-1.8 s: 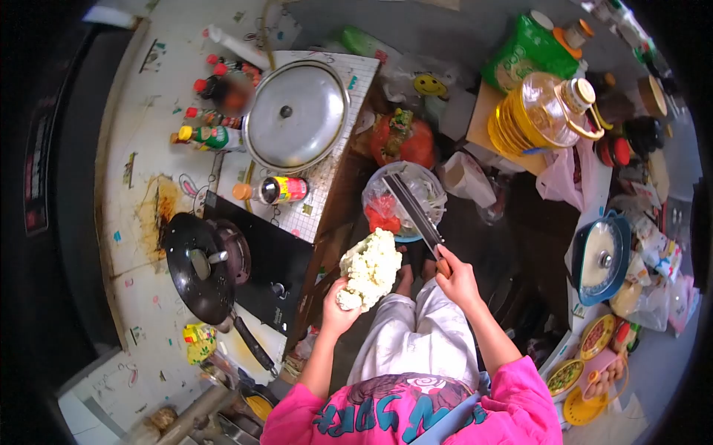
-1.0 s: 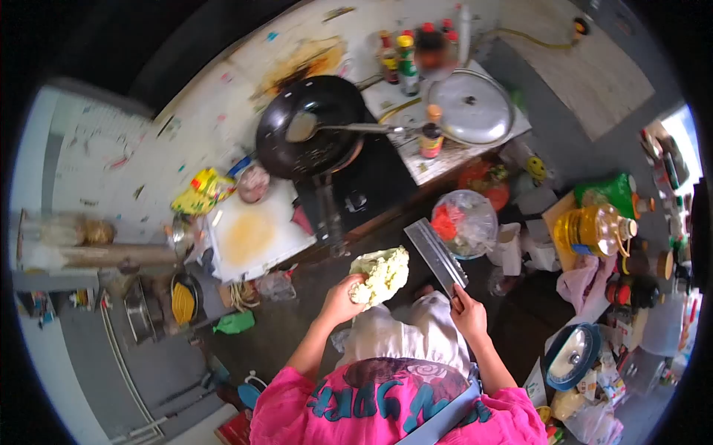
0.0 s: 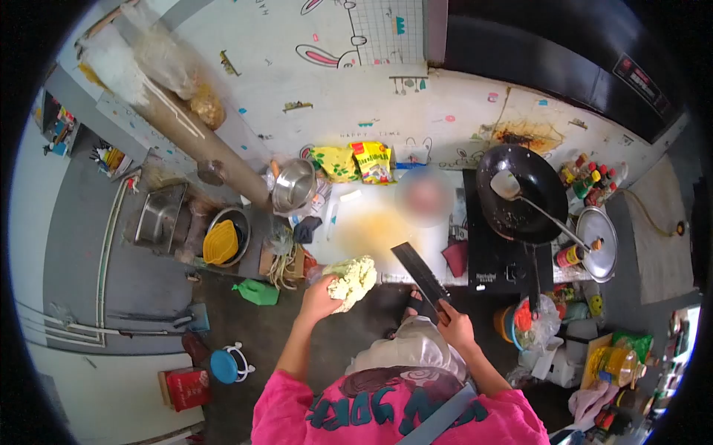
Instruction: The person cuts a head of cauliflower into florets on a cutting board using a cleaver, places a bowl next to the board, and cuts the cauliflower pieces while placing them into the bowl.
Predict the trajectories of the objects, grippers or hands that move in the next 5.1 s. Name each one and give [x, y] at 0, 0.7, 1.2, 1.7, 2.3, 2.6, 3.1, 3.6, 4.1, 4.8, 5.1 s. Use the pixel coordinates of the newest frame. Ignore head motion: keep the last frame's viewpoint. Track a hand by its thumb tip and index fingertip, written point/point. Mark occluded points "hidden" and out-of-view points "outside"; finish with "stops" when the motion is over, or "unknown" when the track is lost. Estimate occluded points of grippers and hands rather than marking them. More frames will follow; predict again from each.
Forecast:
cauliflower head: [351, 283] [357, 208] [362, 201] [362, 215] [368, 215] [370, 213] [357, 213] [353, 215] [380, 208] [365, 211] [363, 209]
cleaver with wooden handle: [420, 275] [407, 229] [402, 224] [405, 224] [405, 224] [405, 224] [404, 224] [406, 228] [419, 220] [403, 212] [395, 207]
steel bowl of raw meat: [423, 196] [423, 196] [423, 196] [426, 199] [460, 245] [483, 259] [487, 254] stops
left hand: [340, 298]/[337, 278] [344, 227]/[347, 214] [354, 222]/[358, 209] [355, 238]/[364, 226] [360, 234]/[366, 225] [363, 231]/[367, 223] [353, 237]/[362, 228] [338, 236]/[350, 229] [365, 225]/[371, 226] [351, 234]/[354, 221] [374, 224]/[371, 208]
right hand: [440, 316]/[442, 300] [420, 265]/[420, 251] [424, 220]/[432, 223] [427, 211]/[425, 218] [458, 267]/[460, 265] [473, 279]/[472, 281] [415, 264]/[424, 248] [412, 267]/[425, 247] [415, 258]/[423, 252] [402, 252]/[407, 245] [397, 247]/[399, 245]

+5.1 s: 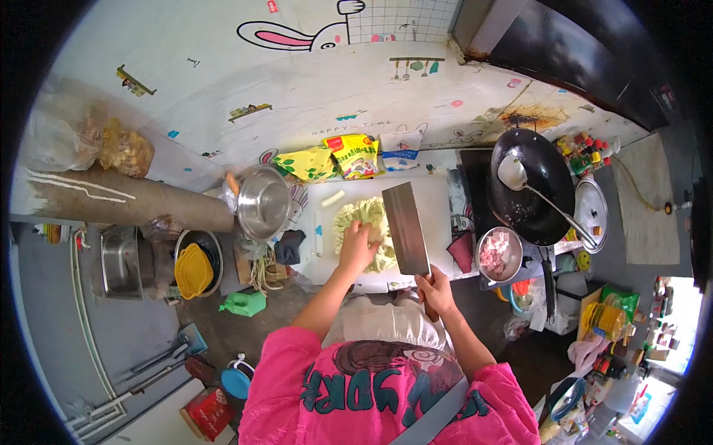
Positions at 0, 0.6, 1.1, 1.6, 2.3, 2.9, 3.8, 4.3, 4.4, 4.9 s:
cauliflower head: [363, 230] [359, 233] [360, 232] [360, 231] [367, 232] [381, 235] [380, 229] [374, 241] [372, 243] [361, 246]
cleaver with wooden handle: [407, 229] [398, 238] [400, 239] [396, 232] [382, 220] [410, 216] [452, 226] [436, 211] [424, 214] [388, 231]
left hand: [377, 244]/[370, 225] [365, 247]/[363, 229] [365, 247]/[365, 228] [364, 246]/[364, 227] [365, 248]/[366, 228] [376, 229]/[371, 211] [417, 224]/[423, 199] [364, 252]/[364, 239] [360, 257]/[363, 245] [366, 254]/[350, 236]
right hand: [417, 277]/[416, 272] [415, 281]/[415, 281] [418, 282]/[419, 281] [413, 273]/[416, 275] [393, 262]/[400, 266] [420, 258]/[422, 258] [451, 266]/[450, 269] [440, 256]/[441, 249] [432, 259]/[432, 254] [410, 273]/[408, 268]

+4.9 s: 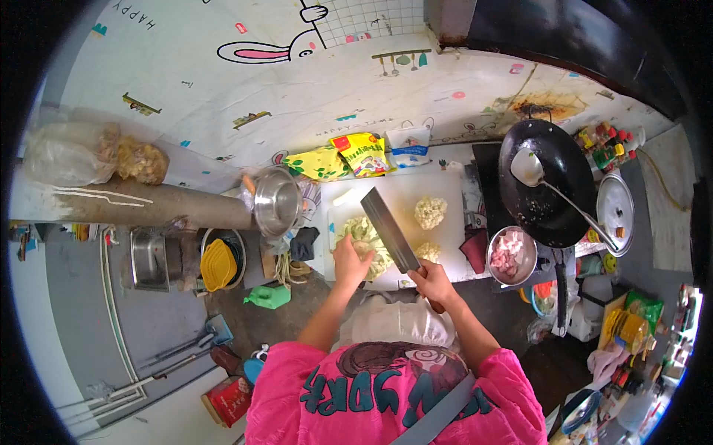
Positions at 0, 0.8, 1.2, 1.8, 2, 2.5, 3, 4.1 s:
cleaver with wooden handle: [390, 230] [377, 241] [366, 236] [395, 232] [400, 234] [393, 236] [378, 245] [358, 238]
left hand: [371, 252]/[354, 235] [371, 252]/[354, 238] [372, 253]/[354, 238] [363, 250]/[358, 238] [352, 258]/[357, 247] [361, 250]/[362, 242] [355, 252]/[359, 246] [354, 251]/[360, 245]
right hand: [411, 273]/[411, 267] [400, 277]/[399, 265] [393, 275]/[394, 260] [411, 277]/[414, 259] [414, 278]/[418, 262] [410, 279]/[413, 262] [402, 282]/[407, 282] [386, 279]/[386, 263]

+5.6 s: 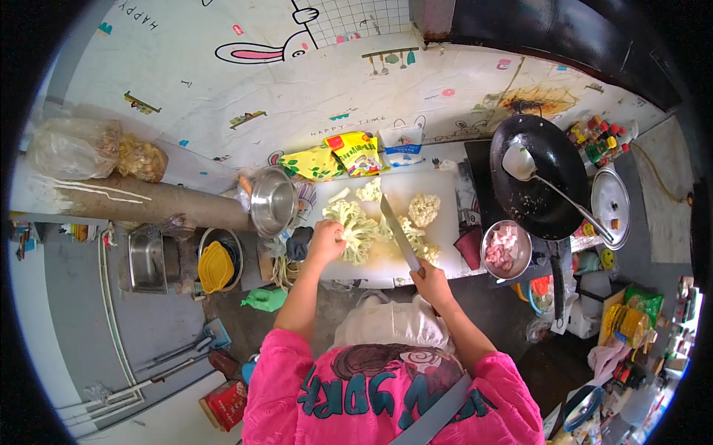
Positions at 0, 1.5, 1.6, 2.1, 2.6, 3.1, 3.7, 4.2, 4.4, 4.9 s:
cauliflower head: [350, 229] [362, 242] [363, 242] [363, 242] [358, 237] [362, 241] [367, 240] [361, 242] [354, 243] [343, 238]
cleaver with wooden handle: [399, 233] [389, 238] [388, 238] [386, 235] [369, 228] [368, 229] [388, 223] [391, 226] [386, 225] [360, 231]
left hand: [344, 241]/[341, 232] [355, 226]/[354, 224] [353, 227]/[353, 224] [354, 232]/[354, 227] [353, 232]/[353, 226] [352, 231]/[352, 224] [361, 243]/[358, 227] [352, 246]/[343, 226] [341, 247]/[333, 233] [334, 250]/[327, 243]
right hand: [413, 273]/[418, 259] [407, 275]/[410, 277] [407, 275]/[410, 278] [409, 269]/[414, 271] [389, 262]/[394, 263] [385, 266]/[390, 260] [398, 265]/[403, 250] [403, 269]/[409, 254] [400, 268]/[405, 253] [385, 273]/[390, 271]

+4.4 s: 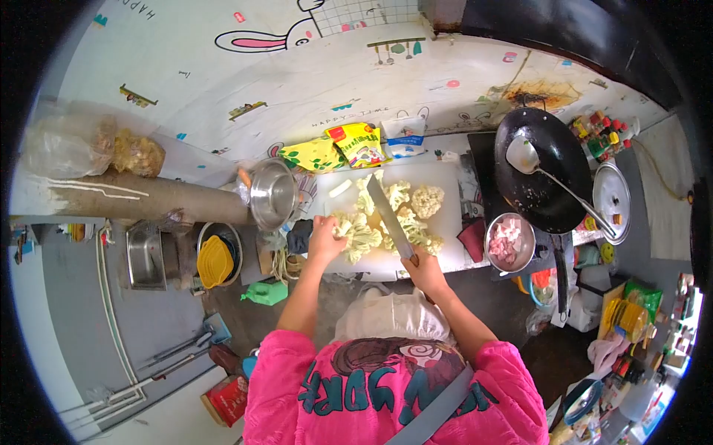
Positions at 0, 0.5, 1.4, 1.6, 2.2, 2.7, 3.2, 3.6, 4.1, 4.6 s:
cauliflower head: [358, 236] [349, 231] [345, 237] [345, 236] [350, 226] [358, 221] [392, 214] stops
cleaver with wooden handle: [390, 217] [364, 224] [353, 237] [347, 234] [339, 227] [341, 218] [369, 219] [392, 217] [425, 240] [437, 309]
cauliflower core: hidden hidden hidden hidden hidden hidden [349, 232] [359, 238] [377, 250] [397, 289]
left hand: [344, 240]/[335, 226] [337, 243]/[330, 236] [344, 255]/[329, 235] [343, 252]/[329, 234] [341, 245]/[327, 229] [343, 240]/[331, 226] [345, 229]/[345, 224] [346, 239]/[354, 228] [360, 249]/[371, 241] [381, 283]/[397, 278]
right hand: [404, 261]/[409, 246] [389, 266]/[394, 264] [382, 273]/[383, 259] [374, 270]/[376, 257] [362, 258]/[372, 258] [357, 251]/[367, 255] [388, 256]/[397, 261] [412, 257]/[418, 261] [439, 283]/[449, 288] [442, 347]/[447, 345]

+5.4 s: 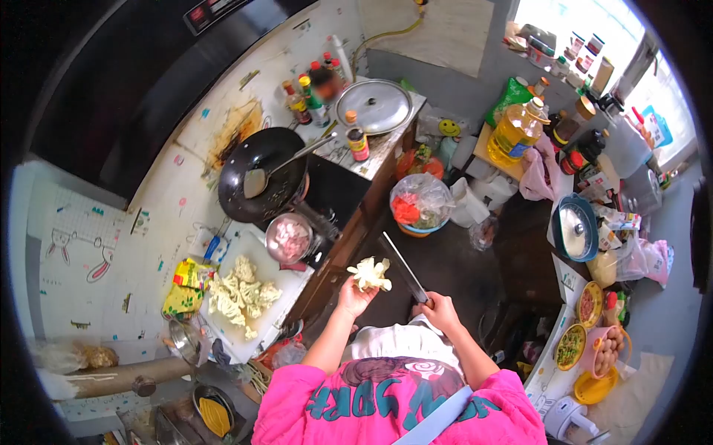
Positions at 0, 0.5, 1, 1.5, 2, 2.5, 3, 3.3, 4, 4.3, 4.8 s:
cleaver with wooden handle: [403, 268] [457, 232] [459, 218] [456, 212] [460, 203] [442, 223] [386, 264] [340, 296] [273, 304] [259, 278] [249, 261]
cauliflower core: [370, 274] [415, 230] [419, 182] [425, 178] [431, 174] hidden hidden hidden hidden hidden hidden
left hand: [355, 273]/[366, 267] [401, 231]/[409, 230] [414, 185]/[407, 183] [434, 190]/[431, 181] [428, 194]/[424, 188] [400, 233]/[393, 224] [352, 273]/[345, 262] [303, 312]/[298, 299] [262, 343]/[246, 338] [256, 336]/[242, 335] [251, 326]/[241, 326]
right hand: [422, 305]/[423, 297] [466, 269]/[469, 269] [461, 243]/[463, 245] [457, 230]/[458, 232] [460, 228]/[463, 232] [454, 258]/[456, 260] [412, 294]/[416, 295] [368, 323]/[374, 325] [299, 330]/[307, 331] [283, 302]/[290, 303] [269, 288]/[266, 273]

